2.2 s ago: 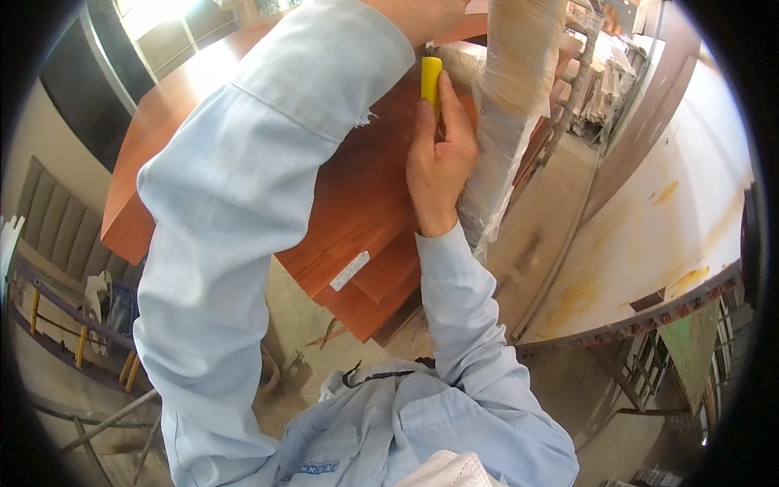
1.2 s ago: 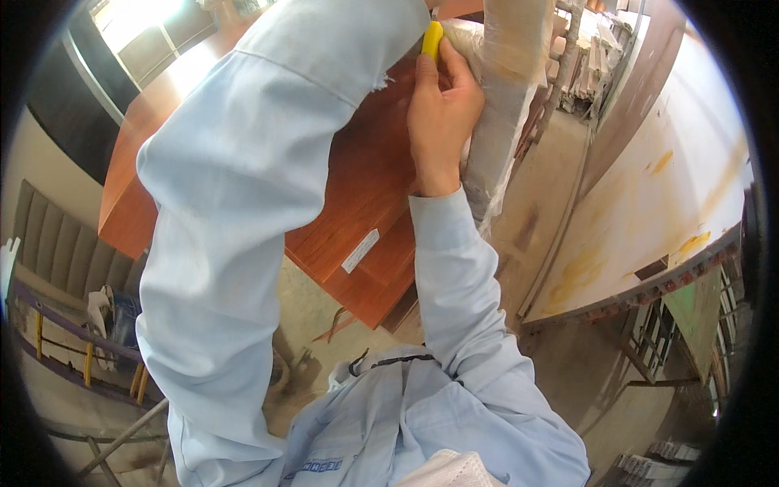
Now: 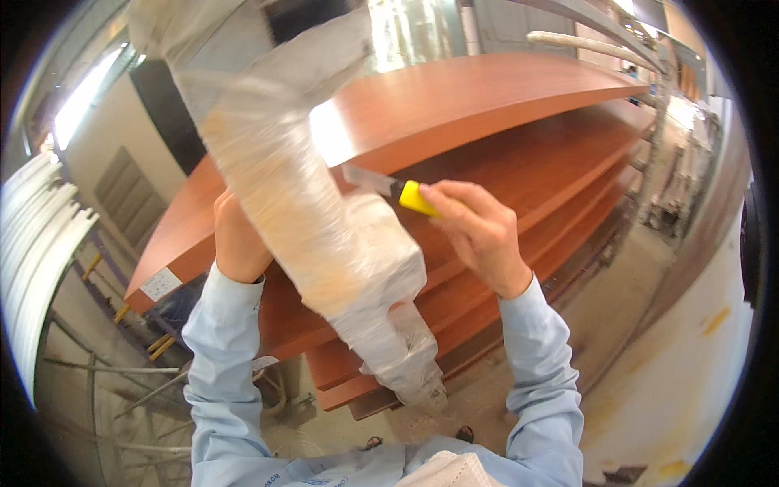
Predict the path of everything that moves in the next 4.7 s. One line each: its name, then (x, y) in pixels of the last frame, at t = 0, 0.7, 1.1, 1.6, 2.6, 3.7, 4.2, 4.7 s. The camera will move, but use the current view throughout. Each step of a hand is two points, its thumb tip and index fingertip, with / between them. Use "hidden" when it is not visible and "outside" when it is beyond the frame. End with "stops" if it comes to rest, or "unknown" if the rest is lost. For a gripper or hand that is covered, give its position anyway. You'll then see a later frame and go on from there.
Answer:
yellow utility knife: (411, 195) (392, 188) (407, 181) (455, 159) (538, 131) (553, 127) (595, 120) (601, 115)
left hand: (295, 197)/(290, 177) (266, 195)/(261, 178) (268, 198)/(260, 180) (254, 192)/(258, 185) (160, 292)/(146, 278) (241, 340)/(229, 319) (262, 328)/(232, 319) (364, 250)/(344, 233)
right hand: (444, 214)/(429, 187) (411, 207)/(405, 180) (420, 202)/(417, 175) (463, 180)/(467, 155) (543, 149)/(548, 132) (558, 143)/(561, 125) (598, 132)/(601, 123) (604, 126)/(607, 115)

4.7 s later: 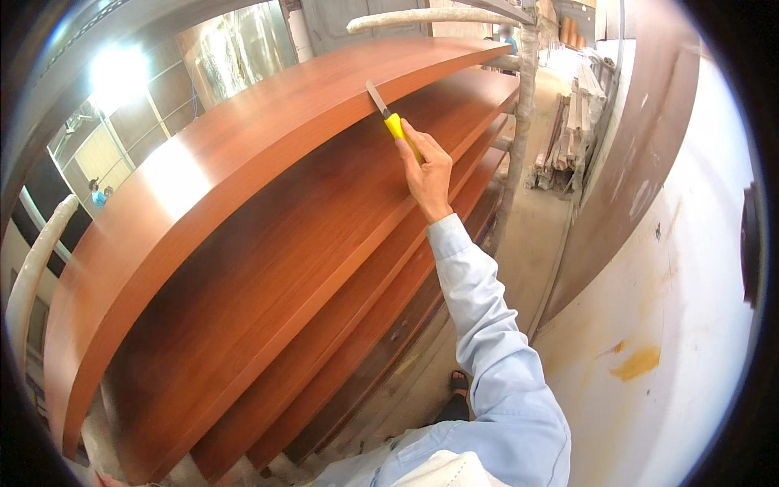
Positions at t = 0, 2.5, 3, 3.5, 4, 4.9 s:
yellow utility knife: (393, 123) (494, 66) (499, 65) (499, 70) (532, 74) (501, 58)
right hand: (401, 141)/(404, 120) (496, 74)/(497, 68) (499, 72)/(500, 68) (500, 79)/(501, 71) (535, 81)/(536, 72) (506, 64)/(506, 55)

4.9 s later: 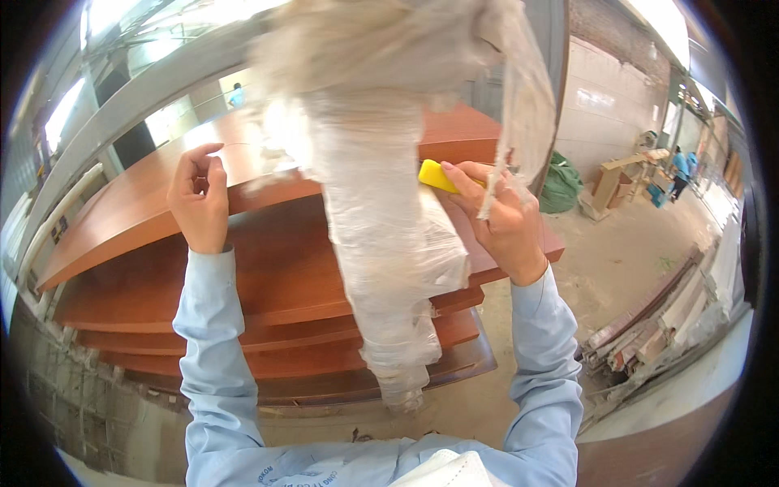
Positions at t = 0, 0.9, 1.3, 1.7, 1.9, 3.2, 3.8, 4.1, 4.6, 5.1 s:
yellow utility knife: (433, 174) (548, 281) (467, 314) (453, 298) (458, 290) (439, 294) (496, 287) (529, 282) (524, 280) (519, 286)
left hand: (216, 165)/(218, 152) (173, 159)/(174, 161) (177, 245)/(176, 228) (338, 418)/(337, 406) (322, 418)/(323, 409) (347, 307)/(336, 289) (316, 288)/(312, 269) (313, 345)/(297, 348) (498, 279)/(510, 252) (510, 257)/(513, 252)
right hand: (462, 195)/(451, 167) (542, 294)/(553, 273) (470, 325)/(476, 305) (459, 308)/(458, 290) (471, 300)/(464, 280) (451, 303)/(450, 285) (496, 297)/(507, 281) (526, 292)/(537, 278) (523, 290)/(533, 276) (530, 291)/(513, 279)

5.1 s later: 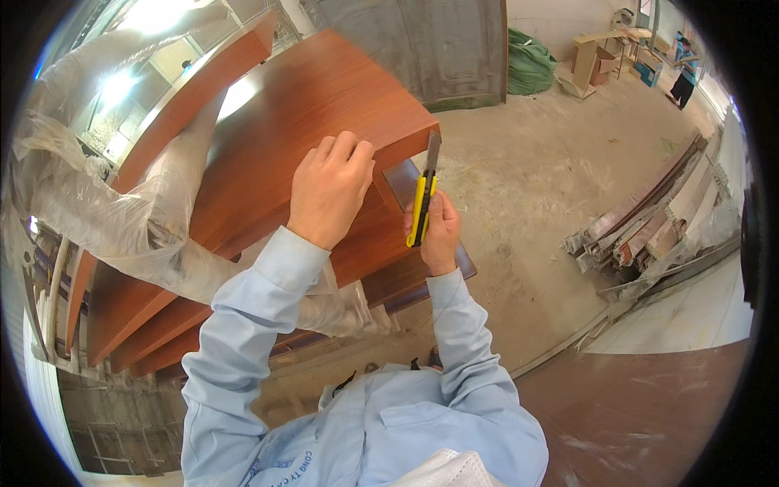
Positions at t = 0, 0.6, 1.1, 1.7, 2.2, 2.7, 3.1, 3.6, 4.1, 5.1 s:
yellow utility knife: (425, 192) (423, 186) (403, 194) (419, 189) (405, 194) (345, 222) (314, 238) (308, 237) (295, 236) (417, 206)
left hand: (369, 165)/(364, 159) (345, 188)/(345, 176) (317, 279)/(319, 267) (236, 304)/(234, 292) (233, 307)/(227, 291) (243, 311)/(234, 293) (245, 328)/(233, 310) (202, 343)/(196, 328) (203, 338)/(200, 324) (224, 267)/(206, 257)
right hand: (439, 196)/(418, 185) (436, 186)/(413, 179) (416, 195)/(398, 188) (431, 191)/(412, 185) (413, 198)/(397, 191) (355, 226)/(344, 219) (324, 244)/(317, 238) (318, 242)/(317, 237) (303, 234)/(307, 232) (423, 217)/(412, 204)

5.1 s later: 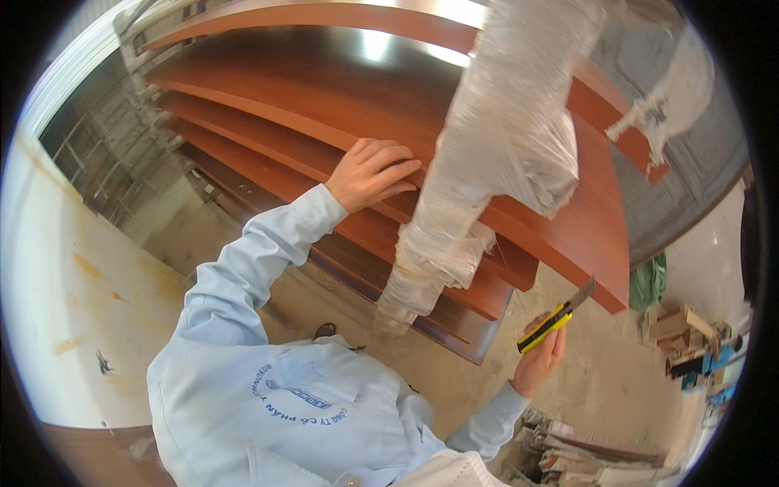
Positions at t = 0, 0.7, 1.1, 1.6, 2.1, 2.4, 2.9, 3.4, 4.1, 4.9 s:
yellow utility knife: (555, 319) (366, 225) (374, 202) (363, 198) (394, 210) (422, 224) (449, 240) (447, 240) (458, 251) (458, 256)
left hand: (406, 184)/(414, 164) (256, 75)/(256, 67) (244, 71)/(248, 63) (239, 76)/(245, 67) (238, 79)/(243, 66) (236, 79)/(241, 66) (234, 79)/(239, 67) (228, 115)/(234, 104) (398, 245)/(419, 235) (411, 248)/(422, 243)
right hand: (553, 331)/(551, 312) (364, 247)/(377, 224) (367, 214)/(382, 201) (358, 209)/(374, 199) (380, 218)/(400, 215) (401, 230)/(425, 232) (429, 239)/(451, 242) (430, 239)/(451, 239) (438, 250)/(453, 249) (451, 259)/(453, 248)

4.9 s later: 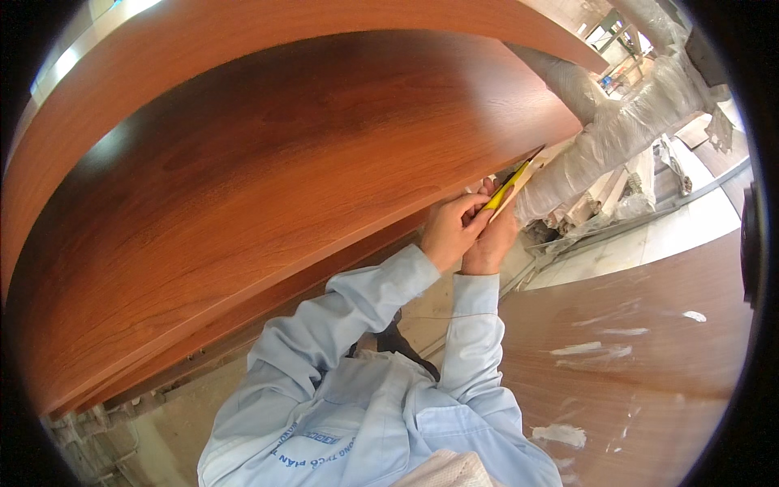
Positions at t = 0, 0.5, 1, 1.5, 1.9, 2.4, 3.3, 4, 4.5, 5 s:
yellow utility knife: (509, 186) (538, 286) (532, 184) (512, 161) (507, 164) (503, 167) (510, 171) (517, 159) (541, 150) (551, 170)
thin strip of wood veneer trim: (526, 178) (505, 178) (519, 145) (507, 153) (521, 151) (515, 151) (495, 164) (422, 212) hidden hidden
left hand: (484, 214)/(483, 202) (470, 218)/(468, 192) (472, 195)/(471, 172) (459, 192)/(460, 182) (487, 191)/(483, 179) (480, 195)/(475, 187) (444, 216)/(433, 204) (379, 157)/(367, 140) (381, 148)/(360, 135) (380, 155)/(361, 136)
right hand: (513, 193)/(490, 183) (528, 292)/(530, 276) (539, 196)/(526, 191) (521, 173)/(504, 166) (517, 178)/(502, 169) (509, 183)/(498, 170) (518, 186)/(506, 177) (518, 178)/(529, 161) (538, 167)/(547, 153) (547, 177)/(545, 171)

